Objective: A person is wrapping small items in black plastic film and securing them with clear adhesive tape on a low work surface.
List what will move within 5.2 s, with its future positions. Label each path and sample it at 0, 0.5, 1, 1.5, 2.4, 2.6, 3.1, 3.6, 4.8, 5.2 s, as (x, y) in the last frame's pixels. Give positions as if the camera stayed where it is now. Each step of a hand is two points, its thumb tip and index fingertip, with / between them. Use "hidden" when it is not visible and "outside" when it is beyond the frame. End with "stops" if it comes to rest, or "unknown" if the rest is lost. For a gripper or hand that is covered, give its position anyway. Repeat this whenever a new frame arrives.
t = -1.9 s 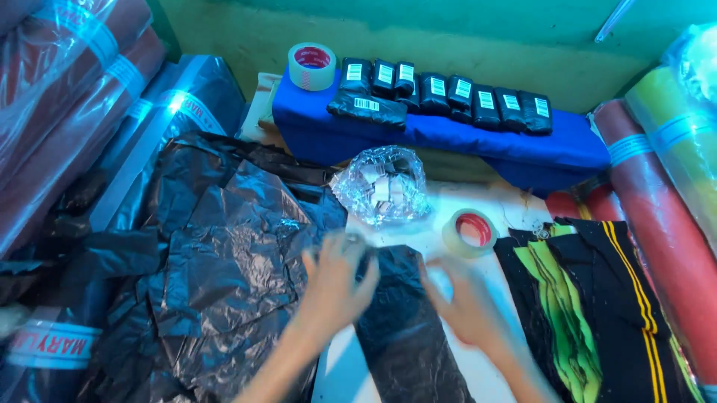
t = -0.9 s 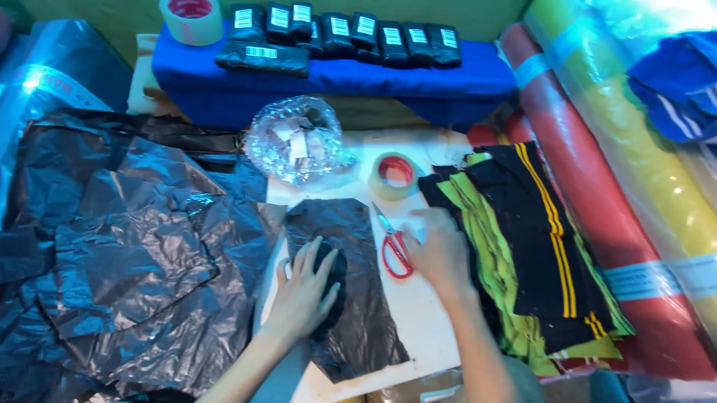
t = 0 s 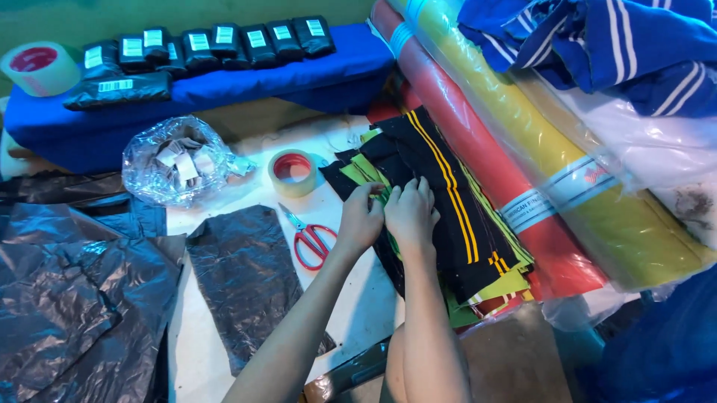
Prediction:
black fabric piece with yellow stripes: (437, 193) (315, 210) (256, 291) (214, 273) (228, 272) (241, 267) (251, 272) (257, 277) (252, 283) (259, 285)
left hand: (375, 201)/(385, 187) (282, 175)/(302, 188) (217, 228)/(242, 254) (204, 237)/(197, 225) (239, 282)/(237, 278) (237, 249)/(220, 243) (231, 240)/(226, 244) (246, 244)/(220, 228) (245, 289)/(255, 281) (252, 295)/(252, 278)
right hand: (399, 185)/(412, 180) (311, 196)/(315, 166) (318, 231)/(320, 227) (277, 223)/(270, 193) (281, 261)/(289, 268) (281, 256)/(307, 233) (287, 258)/(312, 236) (292, 265)/(309, 232) (287, 246)/(296, 244) (296, 248)/(308, 235)

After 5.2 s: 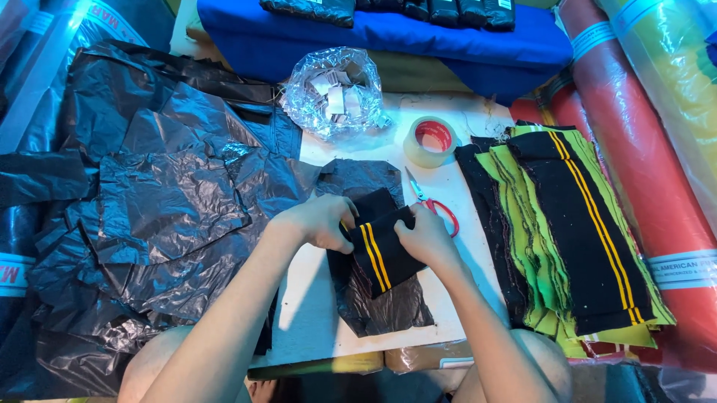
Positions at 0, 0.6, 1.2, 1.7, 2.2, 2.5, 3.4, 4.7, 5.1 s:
black fabric piece with yellow stripes: (381, 241) (375, 241) (367, 226) (375, 234) (371, 237) (375, 243) (372, 230) (397, 204) (393, 200)
left hand: (356, 246)/(352, 230) (356, 213)/(351, 197) (362, 205)/(360, 197) (365, 243)/(365, 231) (361, 272)/(356, 221) (372, 246)/(365, 221) (381, 220)/(361, 216) (387, 210)/(385, 178) (375, 204)/(380, 176)
right hand: (401, 219)/(410, 209) (390, 229)/(405, 208) (365, 253)/(362, 239) (391, 234)/(391, 205) (387, 242)/(387, 235) (394, 266)/(392, 245) (383, 225)/(390, 203) (409, 204)/(402, 182) (409, 204)/(402, 188)

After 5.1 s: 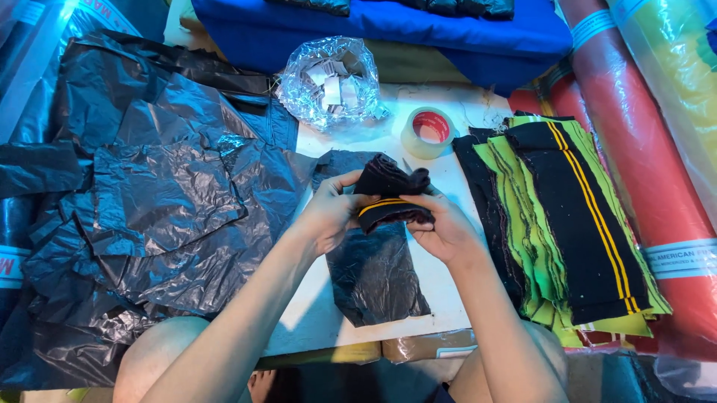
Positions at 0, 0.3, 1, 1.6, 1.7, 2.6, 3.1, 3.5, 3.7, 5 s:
small black plastic sheet: (372, 255) (372, 255) (372, 255) (372, 255) (372, 255) (381, 265) (386, 268) (388, 263) (395, 261) (366, 255)
black fabric piece with yellow stripes: (393, 195) (409, 206) (400, 202) (374, 219) (376, 220) (379, 226) (379, 225) (377, 225) (379, 226) (365, 220)
left hand: (375, 198)/(381, 170) (386, 206)/(398, 179) (400, 206)/(382, 184) (373, 210)/(360, 195) (376, 217)/(361, 190) (362, 231)/(381, 204) (358, 230)/(376, 203) (374, 239)/(379, 210) (378, 243)/(380, 208) (335, 188)/(322, 150)
right hand: (409, 199)/(403, 182) (421, 189)/(423, 185) (417, 176)/(416, 190) (381, 231)/(399, 230) (380, 233)/(399, 232) (396, 225)/(400, 222) (396, 221)/(400, 208) (401, 211)/(403, 204) (402, 212)/(405, 205) (363, 245)/(361, 210)

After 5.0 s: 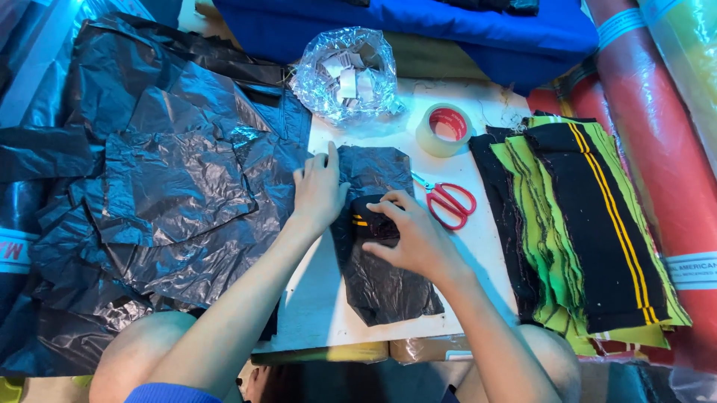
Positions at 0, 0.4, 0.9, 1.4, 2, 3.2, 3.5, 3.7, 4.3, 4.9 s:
small black plastic sheet: (381, 260) (381, 256) (384, 254) (386, 263) (385, 263) (379, 264) (374, 257) (383, 241) (366, 257) (375, 257)
left hand: (343, 185)/(331, 146) (338, 175)/(331, 162) (361, 175)/(352, 158) (356, 209)/(351, 213) (364, 227)/(366, 222) (365, 238)/(370, 228) (363, 233)/(365, 228) (366, 233)/(367, 229) (359, 236)/(378, 212) (367, 235)/(367, 218)
right hand: (371, 244)/(369, 209) (376, 226)/(371, 208) (381, 222)/(372, 207) (379, 228)/(380, 214) (386, 225)/(398, 221) (385, 241)/(384, 236) (365, 280)/(375, 259) (370, 327)/(379, 290) (377, 261)/(381, 258) (384, 227)/(385, 213)

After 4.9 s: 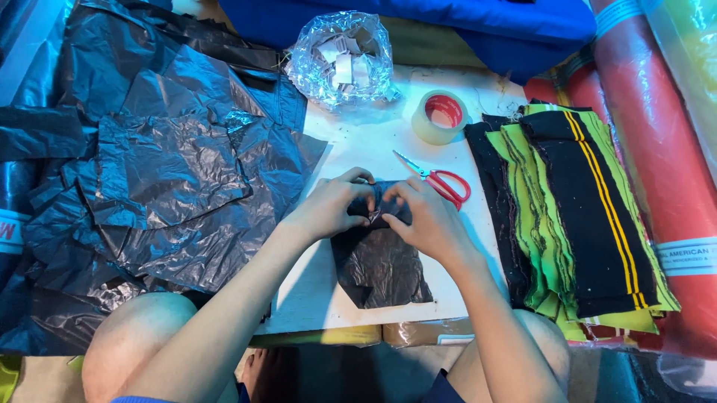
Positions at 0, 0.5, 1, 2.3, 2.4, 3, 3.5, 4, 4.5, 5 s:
left hand: (368, 224)/(369, 207) (362, 230)/(370, 180) (361, 227)/(371, 174) (369, 236)/(373, 183) (378, 224)/(372, 183) (335, 203)/(352, 180) (352, 200)/(352, 179) (348, 191)/(349, 179) (364, 230)/(370, 182) (375, 190)/(371, 182)
right hand: (386, 216)/(387, 202) (382, 224)/(379, 181) (382, 226)/(381, 180) (383, 219)/(385, 205) (383, 219)/(386, 207) (381, 218)/(384, 207) (383, 219)/(385, 207) (382, 218)/(384, 206) (381, 217)/(383, 199) (385, 204)/(386, 187)

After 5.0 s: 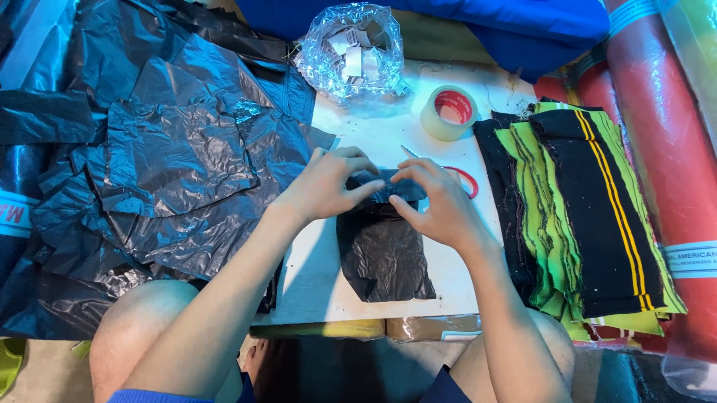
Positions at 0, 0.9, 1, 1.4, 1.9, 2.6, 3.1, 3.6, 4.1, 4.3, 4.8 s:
small black plastic sheet: (382, 235) (387, 231) (387, 230) (390, 232) (390, 256) stops
clear tape roll with red core: (449, 113) (450, 110) (455, 112) (465, 117) (388, 177) (431, 173) (426, 162) (415, 161) (401, 163) (402, 147) (375, 158)
left hand: (382, 184)/(377, 177) (382, 166)/(379, 162) (383, 169)/(381, 164) (390, 172)/(391, 159) (407, 220)/(392, 130) (451, 220)/(427, 116) (440, 208)/(425, 106) (430, 205)/(410, 115) (417, 207)/(403, 114) (408, 173)/(374, 82) (359, 98)/(370, 119)
right hand: (391, 199)/(392, 182) (449, 156)/(451, 120) (448, 154)/(452, 116) (462, 134)/(456, 127) (404, 191)/(394, 177) (461, 138)/(438, 163) (438, 137)/(420, 145) (421, 142)/(405, 151) (413, 137)/(399, 152) (435, 136)/(405, 144) (387, 159)/(377, 157)

